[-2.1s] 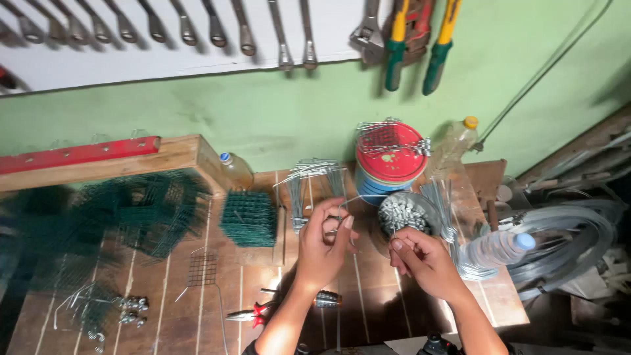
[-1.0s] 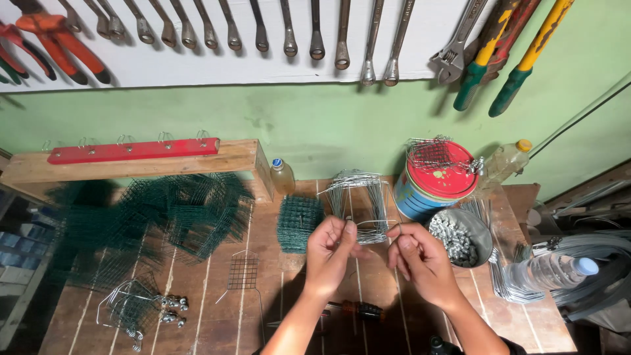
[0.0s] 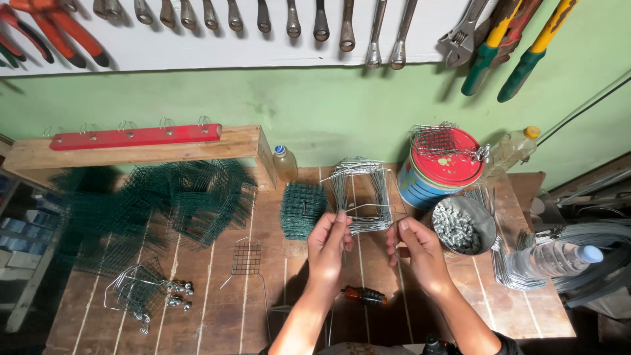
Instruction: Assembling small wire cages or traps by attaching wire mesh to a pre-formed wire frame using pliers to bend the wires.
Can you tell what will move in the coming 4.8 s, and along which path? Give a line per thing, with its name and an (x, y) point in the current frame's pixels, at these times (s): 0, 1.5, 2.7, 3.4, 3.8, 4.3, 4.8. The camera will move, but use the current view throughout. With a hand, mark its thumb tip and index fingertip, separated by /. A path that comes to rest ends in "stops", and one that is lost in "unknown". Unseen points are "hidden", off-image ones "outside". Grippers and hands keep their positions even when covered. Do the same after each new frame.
bent silver wire frame: (369, 225) (387, 239) (392, 242) (390, 235) (389, 236) (382, 235) (393, 226)
left hand: (340, 216)/(348, 223) (373, 243)/(379, 219) (382, 246)/(386, 226) (373, 234)/(372, 213) (372, 237)/(369, 213) (367, 235)/(365, 217) (372, 254)/(376, 232)
right hand: (404, 224)/(391, 237) (397, 227)/(407, 230) (399, 234)/(405, 236) (417, 239)/(402, 246) (416, 240)/(403, 249) (408, 250)/(400, 244) (424, 234)/(413, 238)

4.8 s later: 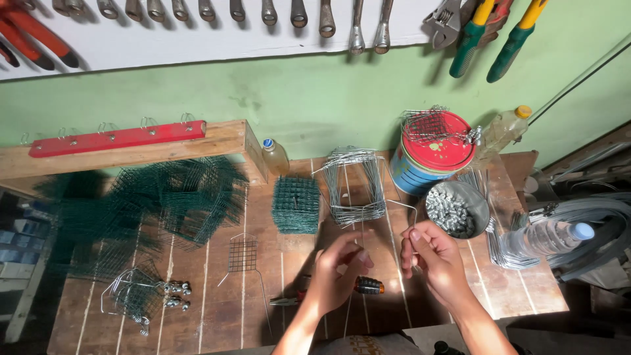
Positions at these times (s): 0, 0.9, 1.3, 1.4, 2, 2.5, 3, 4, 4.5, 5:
bent silver wire frame: (385, 227) (385, 235) (390, 236) (389, 237) (383, 238) (383, 239) (382, 240) (380, 240) (383, 242) (388, 242)
left hand: (364, 256)/(367, 234) (363, 248)/(360, 213) (374, 259)/(373, 224) (369, 256)/(368, 221) (364, 228)/(364, 223) (363, 228)/(362, 225) (363, 239)/(362, 214) (359, 237)/(366, 216) (370, 240)/(382, 218) (377, 236)/(391, 221)
right hand: (415, 234)/(405, 238) (415, 226)/(402, 232) (424, 225)/(414, 233) (419, 227)/(408, 236) (421, 230)/(413, 251) (414, 232)/(410, 254) (426, 226)/(412, 240) (410, 228)/(399, 240) (391, 228)/(398, 227) (400, 230)/(411, 239)

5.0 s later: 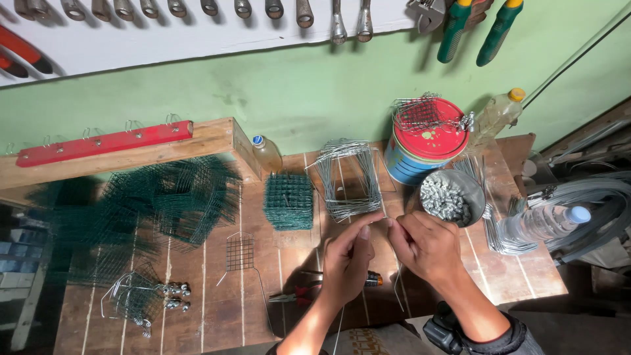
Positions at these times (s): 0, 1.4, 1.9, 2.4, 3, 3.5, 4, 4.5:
bent silver wire frame: (380, 235) (376, 232) (377, 224) (381, 223) (374, 224) (374, 226) (372, 240) (371, 246)
left hand: (368, 230)/(381, 214) (356, 218)/(369, 211) (358, 239)/(349, 203) (362, 247)/(356, 211) (351, 242)/(345, 209) (354, 245)/(347, 211) (357, 248)/(365, 237) (361, 232)/(367, 240)
right hand: (391, 222)/(402, 230) (393, 233)/(382, 234) (401, 224)/(390, 224) (402, 221)/(389, 221) (401, 228)/(386, 224) (395, 227)/(396, 211) (389, 229)/(391, 228) (382, 237)/(387, 240)

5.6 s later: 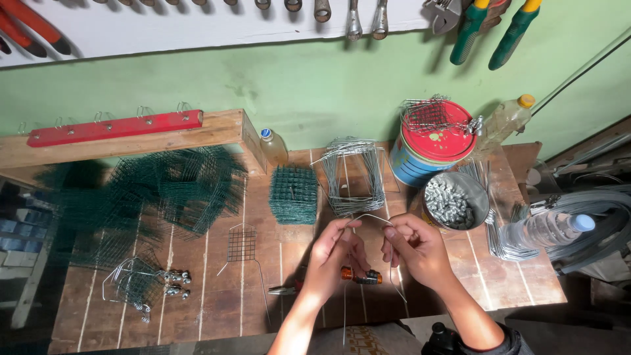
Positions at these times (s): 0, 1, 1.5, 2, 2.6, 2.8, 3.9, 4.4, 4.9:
bent silver wire frame: (371, 236) (364, 227) (364, 226) (362, 217) (360, 218) (359, 219) (267, 210) (255, 213) (256, 210)
left hand: (348, 233)/(360, 225) (339, 226)/(350, 218) (340, 229)/(351, 214) (342, 254)/(341, 224) (337, 254)/(335, 222) (336, 255)/(333, 220) (253, 241)/(256, 230) (239, 242)/(242, 232) (242, 240)/(245, 229)
right hand: (389, 232)/(386, 232) (395, 220)/(383, 251) (396, 219)/(391, 251) (390, 224)/(376, 219) (383, 232)/(374, 229) (379, 237)/(370, 233) (307, 205)/(304, 201) (296, 204)/(300, 199) (298, 199)/(299, 196)

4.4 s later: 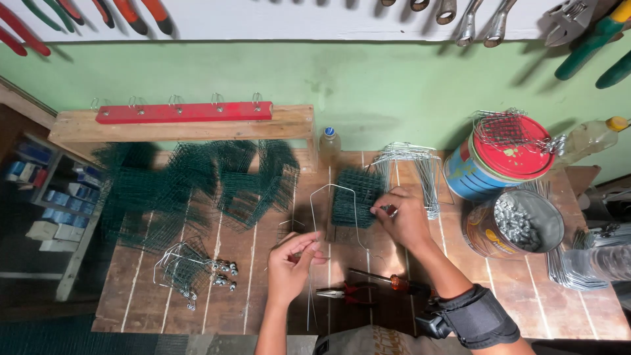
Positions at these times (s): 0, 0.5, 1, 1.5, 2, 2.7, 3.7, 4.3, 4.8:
green wire mesh square: hidden hidden hidden hidden hidden (353, 194) (356, 195) (365, 188) (357, 192)
right hand: (373, 211)/(377, 206) (374, 205)/(376, 203) (370, 209)/(378, 200) (372, 208)/(377, 203) (373, 208)/(379, 205) (375, 205)/(378, 200) (378, 205)/(382, 203) (394, 193)/(393, 187) (383, 202)/(385, 197)

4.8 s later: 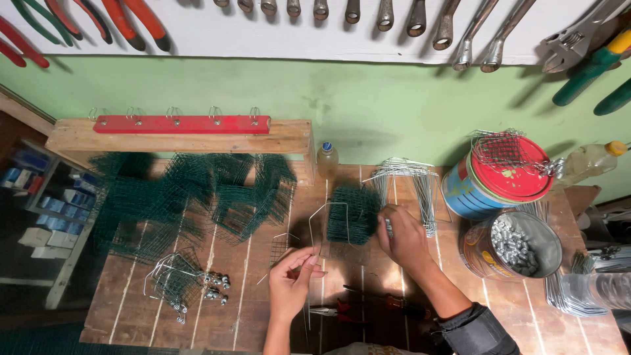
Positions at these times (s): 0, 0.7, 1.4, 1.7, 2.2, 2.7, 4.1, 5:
bent silver wire frame: (328, 229) (308, 229) (378, 244) (409, 238) (420, 250) (419, 246) (435, 232) (437, 230)
green wire mesh square: (356, 207) (374, 181) (433, 230) (432, 259) (423, 272) (420, 248) (439, 216) (437, 232)
left hand: (313, 258)/(317, 249) (302, 260)/(304, 251) (366, 279)/(371, 279) (391, 275)/(400, 271) (392, 273)/(398, 266) (394, 263)/(400, 255) (411, 254)/(399, 226) (419, 258)/(413, 231)
right hand: (381, 218)/(384, 214) (399, 212)/(404, 210) (417, 254)/(416, 244) (412, 262)/(395, 245) (463, 259)/(429, 254) (453, 245)/(444, 243) (473, 238)/(462, 230) (464, 249)/(458, 236)

